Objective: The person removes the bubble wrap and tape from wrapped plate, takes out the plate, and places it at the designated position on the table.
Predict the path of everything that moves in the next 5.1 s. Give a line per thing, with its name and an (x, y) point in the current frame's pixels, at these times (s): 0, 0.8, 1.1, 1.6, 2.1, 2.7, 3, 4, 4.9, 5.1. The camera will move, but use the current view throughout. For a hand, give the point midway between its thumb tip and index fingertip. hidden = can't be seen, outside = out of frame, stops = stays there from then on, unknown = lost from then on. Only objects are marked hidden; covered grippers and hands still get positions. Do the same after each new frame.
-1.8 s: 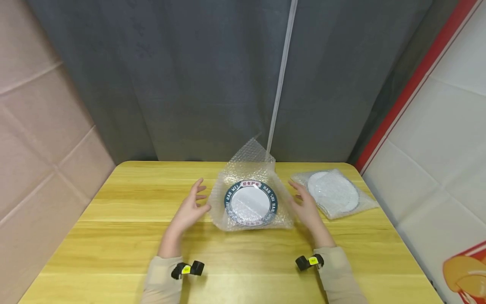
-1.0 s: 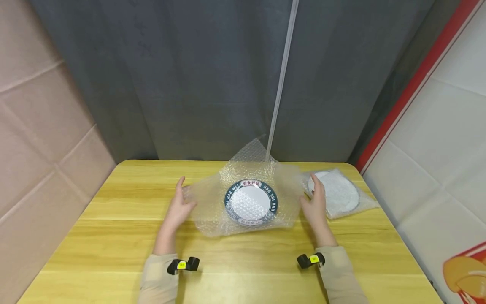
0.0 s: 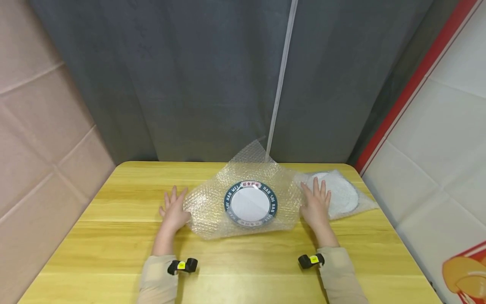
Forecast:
left hand: (184, 204) (205, 216) (212, 220) (217, 224) (220, 227) (220, 228) unknown
right hand: (304, 197) (292, 207) (285, 213) (283, 218) (281, 221) stops

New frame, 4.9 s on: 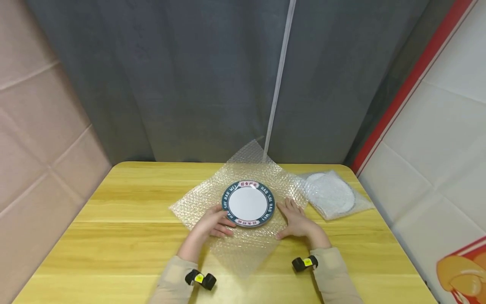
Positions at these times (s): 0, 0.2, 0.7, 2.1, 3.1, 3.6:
white plate with dark teal lettered rim: (248, 203) (248, 203) (248, 203) (245, 202) (238, 195) hidden
left hand: (226, 211) (228, 212) (228, 213) (224, 211) (216, 205) unknown

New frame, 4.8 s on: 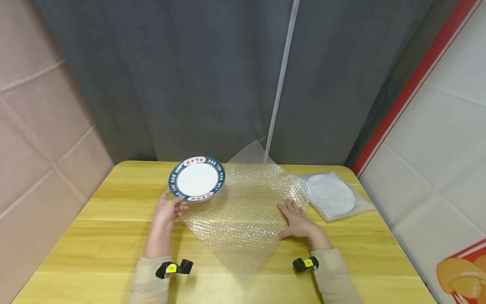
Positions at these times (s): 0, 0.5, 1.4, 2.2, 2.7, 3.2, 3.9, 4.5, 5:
white plate with dark teal lettered rim: (197, 179) (187, 178) (174, 180) (166, 183) (163, 186) (162, 189) stops
left hand: (173, 194) (164, 194) (153, 198) (146, 201) (144, 205) (146, 206) (146, 208) (143, 210) (141, 210)

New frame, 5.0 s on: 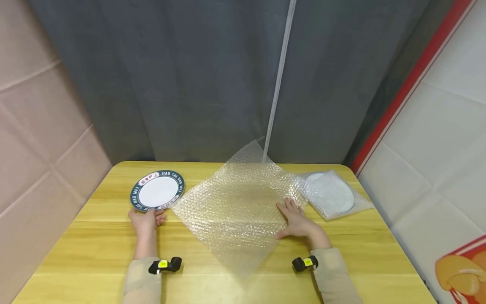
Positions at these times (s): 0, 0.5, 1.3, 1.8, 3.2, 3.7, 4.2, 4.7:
left hand: (139, 210) (139, 208) (149, 203) (171, 195) (255, 201) (279, 204) (295, 206) (305, 208)

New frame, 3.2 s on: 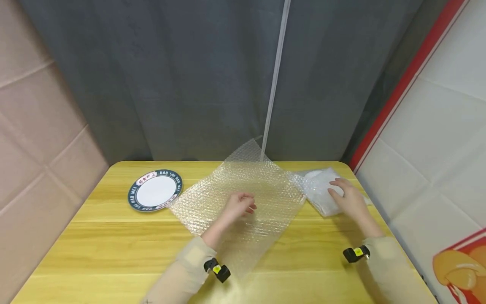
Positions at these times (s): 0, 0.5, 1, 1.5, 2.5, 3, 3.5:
left hand: (253, 199) (277, 203) (293, 204) (303, 206) (318, 207) (318, 202) (319, 203)
right hand: (332, 187) (341, 182) (346, 180) (349, 178) (350, 183) (348, 185) (349, 188)

